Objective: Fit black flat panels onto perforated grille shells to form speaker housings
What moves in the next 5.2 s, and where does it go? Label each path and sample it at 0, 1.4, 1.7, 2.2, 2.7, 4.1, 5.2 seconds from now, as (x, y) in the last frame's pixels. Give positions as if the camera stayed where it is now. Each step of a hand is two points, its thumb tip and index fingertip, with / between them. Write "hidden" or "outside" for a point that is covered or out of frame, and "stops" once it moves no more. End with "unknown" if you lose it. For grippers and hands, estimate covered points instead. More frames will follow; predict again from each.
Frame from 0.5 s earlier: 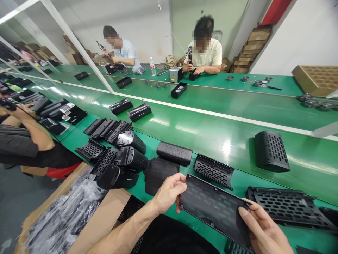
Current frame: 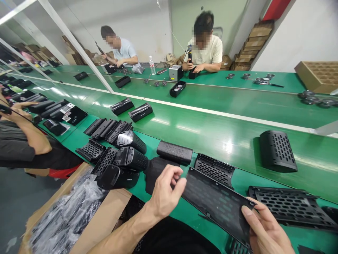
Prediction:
left hand: (188, 184)/(187, 180) (186, 178)/(185, 177) (196, 197)/(195, 189) (194, 191)/(191, 179) (203, 216)/(202, 211) (195, 185)/(193, 183) (194, 181)/(192, 186)
right hand: (242, 209)/(245, 200) (248, 205)/(247, 202) (247, 208)/(246, 196) (243, 205)/(246, 198) (240, 208)/(245, 199) (243, 205)/(245, 199) (247, 203)/(243, 195)

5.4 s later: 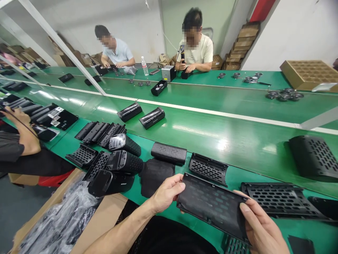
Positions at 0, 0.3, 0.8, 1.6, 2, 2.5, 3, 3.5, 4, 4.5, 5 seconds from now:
right hand: (242, 205)/(237, 191) (240, 203)/(235, 191) (237, 204)/(234, 193) (236, 208)/(235, 194) (239, 207)/(237, 194) (239, 206)/(240, 196) (240, 203)/(239, 194) (239, 202)/(242, 198) (237, 200)/(237, 195) (217, 188)/(216, 181) (216, 190)/(215, 187)

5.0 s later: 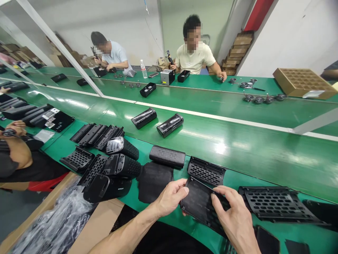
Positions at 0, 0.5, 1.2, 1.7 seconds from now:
right hand: (215, 194)/(214, 191) (213, 194)/(213, 192) (217, 196)/(217, 190) (235, 211)/(229, 207)

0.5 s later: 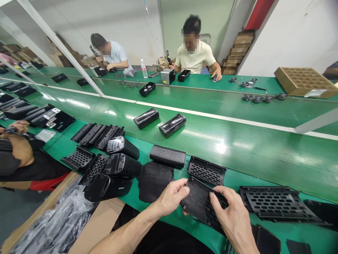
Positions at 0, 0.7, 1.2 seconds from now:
right hand: (213, 194)/(213, 191) (217, 195)/(218, 189) (235, 210)/(229, 206)

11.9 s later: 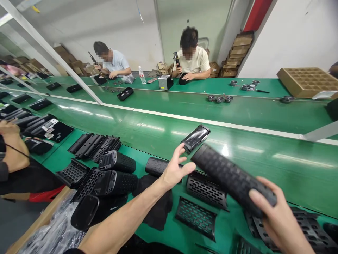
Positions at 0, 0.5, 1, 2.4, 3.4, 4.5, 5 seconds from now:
black grille shell with mesh lining: (232, 178) (239, 178) (248, 179) stops
black speaker body: (231, 183) (238, 180) (248, 175) stops
black perforated grille shell: (196, 217) (196, 217) (196, 217) (196, 217) (207, 250) stops
black flat mesh panel: hidden (154, 199) (155, 199) (198, 222) (207, 248) stops
left hand: (192, 164)/(183, 146) (160, 216)/(157, 223) (158, 220)/(158, 222) (185, 201)/(183, 202) (185, 220)/(181, 210) (180, 228)/(182, 204) (180, 224)/(182, 203)

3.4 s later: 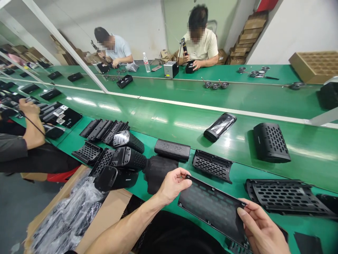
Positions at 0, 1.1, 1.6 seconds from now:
right hand: (239, 207)/(239, 200) (244, 210)/(243, 202) (246, 211)/(246, 198)

